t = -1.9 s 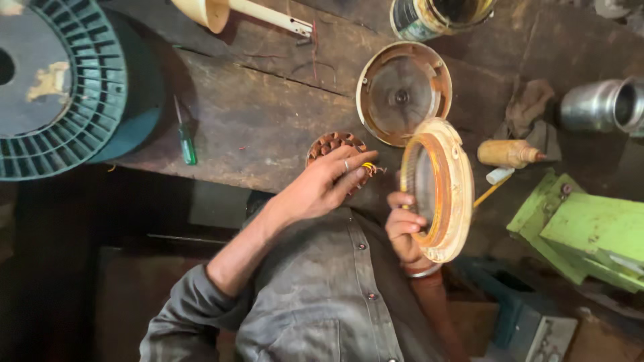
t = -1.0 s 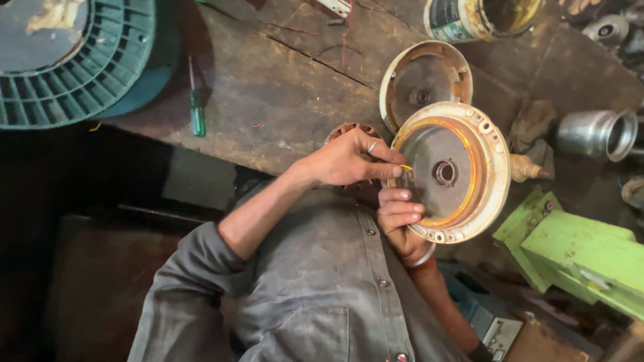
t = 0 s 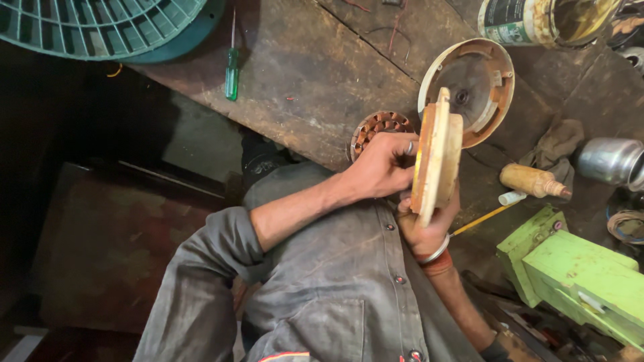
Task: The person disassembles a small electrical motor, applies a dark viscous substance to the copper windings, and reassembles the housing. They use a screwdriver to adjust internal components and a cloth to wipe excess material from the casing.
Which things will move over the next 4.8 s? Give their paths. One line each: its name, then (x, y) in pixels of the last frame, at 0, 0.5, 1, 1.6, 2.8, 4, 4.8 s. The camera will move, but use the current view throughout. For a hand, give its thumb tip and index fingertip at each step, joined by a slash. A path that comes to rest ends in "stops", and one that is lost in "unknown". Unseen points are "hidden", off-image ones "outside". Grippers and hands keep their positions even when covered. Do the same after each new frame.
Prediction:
cream motor housing cover with flange: (437, 157) (421, 155) (410, 158) (404, 157) (413, 155) (355, 129) (357, 131)
copper-wound stator with shaft and wires: (382, 133) (376, 127) (372, 122) (364, 126) hidden hidden hidden
left hand: (429, 169)/(433, 160) (419, 179)/(428, 147) (410, 174)/(421, 146) (395, 178)/(407, 154) (397, 178)/(415, 134) (363, 142)/(372, 125) (338, 113)/(315, 79)
right hand: (406, 197)/(434, 174) (398, 191)/(448, 161) (450, 170)/(426, 153) (451, 168)/(430, 147) (447, 168)/(441, 152) (399, 128)/(386, 129) (407, 126)/(404, 130)

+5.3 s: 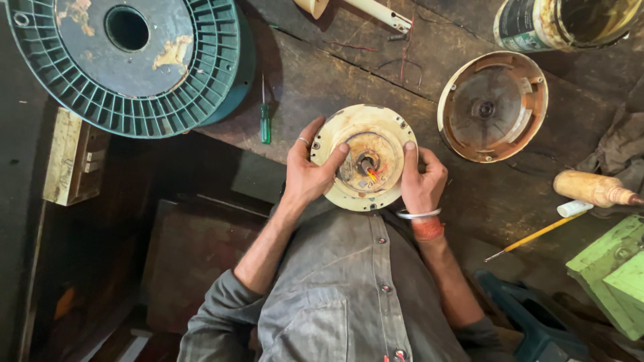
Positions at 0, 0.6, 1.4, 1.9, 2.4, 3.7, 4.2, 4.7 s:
left hand: (345, 146)/(324, 117) (346, 150)/(327, 118) (349, 144)/(326, 122) (348, 144)/(325, 121) (355, 135)/(337, 127) (362, 157)/(379, 134) (365, 175)/(376, 162) (350, 120)/(345, 93)
right hand: (410, 143)/(407, 151) (413, 145)/(407, 148) (415, 148)/(407, 160) (414, 149)/(404, 159) (411, 145)/(405, 146) (403, 132)/(397, 134) (406, 131)/(400, 138) (406, 134)/(401, 143)

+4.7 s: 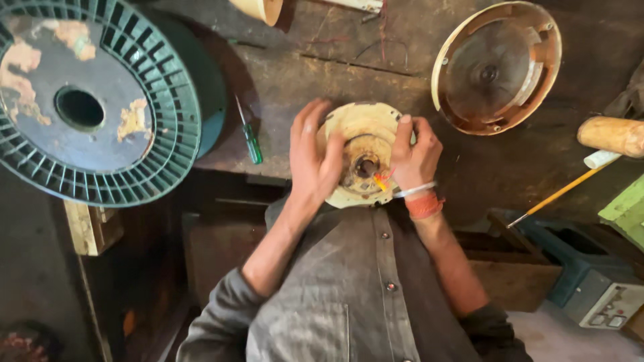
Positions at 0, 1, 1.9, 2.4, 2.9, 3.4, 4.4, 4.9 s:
cream motor housing cover with flange: (363, 155) (359, 152) (366, 155) (366, 151) (366, 153) (404, 293) (428, 216) (428, 222)
copper-wound stator with shaft and wires: hidden hidden hidden hidden (375, 189) (413, 277) (428, 240) (427, 250)
left hand: (337, 129)/(326, 99) (333, 102)/(327, 120) (326, 119)/(323, 135) (322, 129)/(321, 151) (305, 126)/(319, 146) (125, 237)/(269, 269) (402, 266)/(363, 167) (407, 272)/(360, 192)
right hand: (406, 117)/(403, 125) (403, 119)/(401, 128) (401, 119)/(404, 126) (403, 118)/(408, 131) (423, 132)/(422, 123) outside (452, 235)/(489, 158) (445, 242)/(489, 173)

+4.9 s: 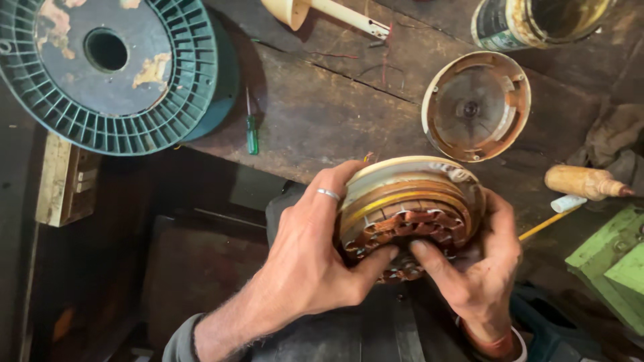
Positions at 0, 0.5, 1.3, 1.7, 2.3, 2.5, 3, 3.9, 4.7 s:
cream motor housing cover with flange: (411, 213) (413, 212) (390, 187) (364, 154) (365, 152) (364, 155) (360, 154) stops
copper-wound stator with shaft and wires: (406, 239) (412, 231) (396, 202) (367, 167) (368, 166) (367, 168) (363, 167) (367, 166) (362, 170)
left hand: (387, 252)/(360, 161) (399, 270)/(368, 148) (361, 219)/(371, 153) (340, 175)/(352, 132) (345, 176)/(356, 135) (348, 179)/(358, 136) (346, 177)/(355, 140) stops
right hand: (421, 244)/(465, 187) (425, 229)/(467, 181) (454, 189)/(443, 157) (417, 150)/(411, 129) (412, 163)/(423, 144) (371, 182)/(376, 168) (354, 171)/(358, 166) (366, 177)/(357, 166) (385, 179)/(380, 169)

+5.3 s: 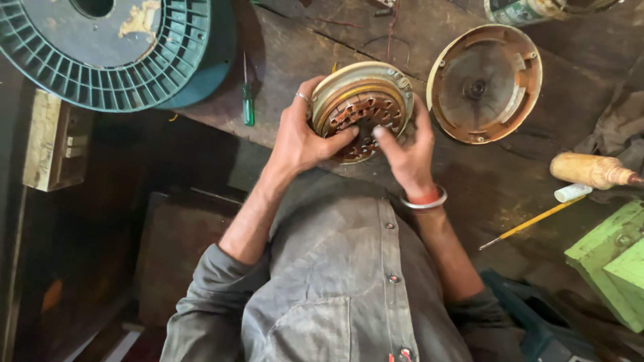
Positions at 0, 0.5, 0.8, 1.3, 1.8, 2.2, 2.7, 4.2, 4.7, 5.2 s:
cream motor housing cover with flange: (362, 111) (417, 156) (438, 245) (451, 286) (467, 283) (460, 268) (409, 153) (408, 130) (410, 191) (418, 192)
copper-wound stator with shaft and wires: (364, 127) (396, 179) (445, 193) (469, 242) (499, 303) (464, 252) (410, 172) (411, 143) (410, 207) (414, 209)
left hand: (353, 132)/(328, 78) (376, 187)/(367, 140) (375, 264)/(376, 279) (380, 316)/(410, 341) (378, 343)/(411, 338) (360, 361)/(399, 335) (398, 172)/(364, 109) (359, 145)/(344, 80) (400, 205)/(376, 125) (410, 189)/(377, 135)
right hand: (382, 129)/(406, 92) (420, 182)/(500, 129) (496, 231)/(552, 223) (516, 305)/(583, 315) (493, 295)/(607, 323) (516, 244)/(573, 247) (427, 175)/(481, 125) (490, 176)/(478, 118) (481, 227)/(474, 176) (499, 229)/(483, 179)

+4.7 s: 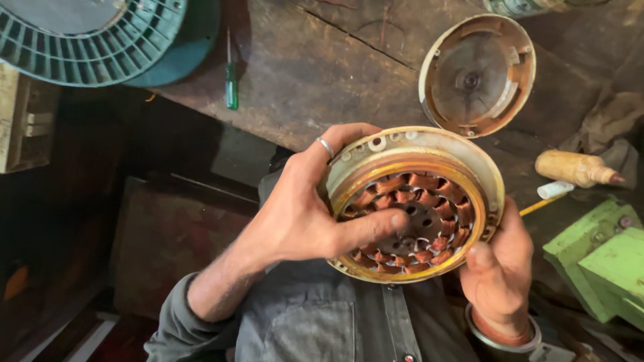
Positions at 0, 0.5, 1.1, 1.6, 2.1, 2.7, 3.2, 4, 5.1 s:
cream motor housing cover with flange: (411, 204) (417, 205) (409, 198) (415, 205) (410, 189) (394, 171) (330, 102) (342, 104) (345, 87)
copper-wound stator with shaft and wires: (409, 221) (412, 222) (405, 214) (410, 224) (414, 203) (402, 180) (334, 115) (352, 119) (353, 103)
left hand: (402, 224)/(381, 134) (413, 205)/(380, 143) (411, 200)/(383, 130) (390, 212)/(383, 139) (338, 148)/(372, 116) (346, 182)/(337, 110) (281, 96)/(283, 68) (302, 112)/(303, 87) (304, 103)/(305, 82)
right hand: (480, 246)/(473, 191) (497, 249)/(482, 194) (508, 230)/(470, 188) (511, 238)/(481, 188) (505, 196)/(468, 181) (488, 173)/(456, 159) (389, 99)/(386, 75) (332, 150)/(338, 142) (334, 172)/(337, 148)

